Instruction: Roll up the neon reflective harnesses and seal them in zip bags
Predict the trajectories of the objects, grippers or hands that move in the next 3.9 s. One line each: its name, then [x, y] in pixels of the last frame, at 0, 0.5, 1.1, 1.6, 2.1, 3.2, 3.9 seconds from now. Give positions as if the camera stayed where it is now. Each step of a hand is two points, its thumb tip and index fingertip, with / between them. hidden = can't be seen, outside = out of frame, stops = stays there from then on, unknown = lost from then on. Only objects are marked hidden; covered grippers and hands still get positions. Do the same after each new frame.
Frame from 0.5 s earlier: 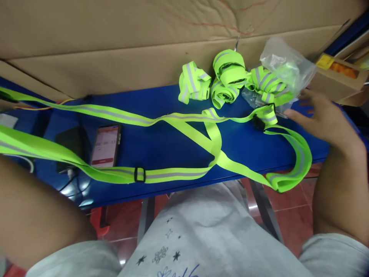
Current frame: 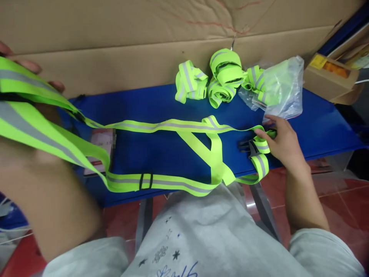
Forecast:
neon reflective harness with black buckle: [173, 150] [168, 149] [168, 153] [184, 154] [196, 157] [199, 160] [199, 160]
right hand: [255, 130]/[262, 118] [246, 164]/[246, 141] [260, 174]/[258, 153] [282, 133]/[275, 122] [202, 133]/[198, 122] [206, 133]/[196, 122] [202, 138]/[181, 121]

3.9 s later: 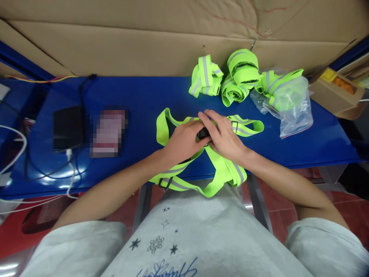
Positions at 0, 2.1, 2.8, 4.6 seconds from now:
neon reflective harness with black buckle: [208, 154] [214, 90] [220, 77] [211, 100]
left hand: [209, 137]/[209, 127] [217, 0]/[240, 12] [208, 32]/[192, 17] [232, 91]/[231, 74]
right hand: [213, 132]/[198, 113] outside unknown

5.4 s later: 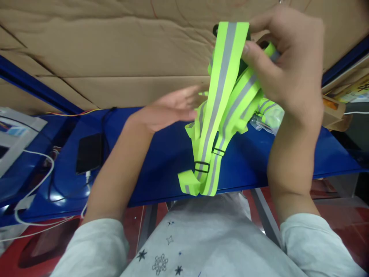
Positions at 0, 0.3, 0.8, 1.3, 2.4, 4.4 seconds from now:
neon reflective harness with black buckle: [220, 108] [212, 107] [191, 106] [179, 114] [218, 102] [260, 90]
left hand: [205, 117]/[215, 95] [201, 72]/[214, 89] [186, 69]/[195, 66] [162, 75]/[174, 57] [192, 100]/[193, 86] [174, 99]/[169, 85]
right hand: [244, 41]/[230, 37] [232, 50]/[217, 40] [201, 59]/[197, 49] [195, 81]/[187, 90] [242, 15]/[237, 32] [358, 15]/outside

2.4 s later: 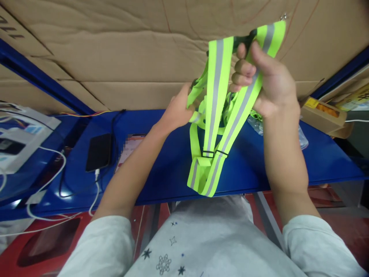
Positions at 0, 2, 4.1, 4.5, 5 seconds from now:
neon reflective harness with black buckle: [224, 108] [263, 97] [243, 101] [223, 111] [214, 112]
left hand: [199, 105]/[200, 92] [182, 104]/[178, 91] [216, 125]/[225, 112] [218, 104]/[224, 79] [219, 97]/[220, 90]
right hand: [248, 36]/[244, 49] [351, 35]/[362, 39] [278, 29]/[268, 63] [229, 60]/[219, 77] [210, 75]/[202, 90]

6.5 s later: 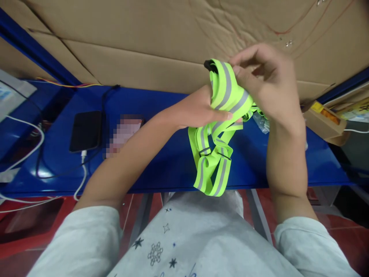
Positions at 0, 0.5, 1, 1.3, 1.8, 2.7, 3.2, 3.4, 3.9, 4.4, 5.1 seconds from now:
neon reflective harness with black buckle: [219, 125] [217, 121] [229, 104] [222, 110] [242, 100] [226, 97] [230, 100] [232, 99] [231, 101] [204, 70] [183, 57]
left hand: [239, 120]/[242, 108] [234, 115]/[236, 100] [251, 127]/[248, 123] [248, 122]/[243, 124] [246, 131]/[255, 123] [244, 122]/[242, 112] [238, 125]/[237, 103] [236, 121]/[236, 91] [245, 119]/[241, 86] [218, 54]/[231, 79] [181, 27]/[189, 35]
right hand: [235, 70]/[228, 64] [216, 92]/[212, 66] unknown

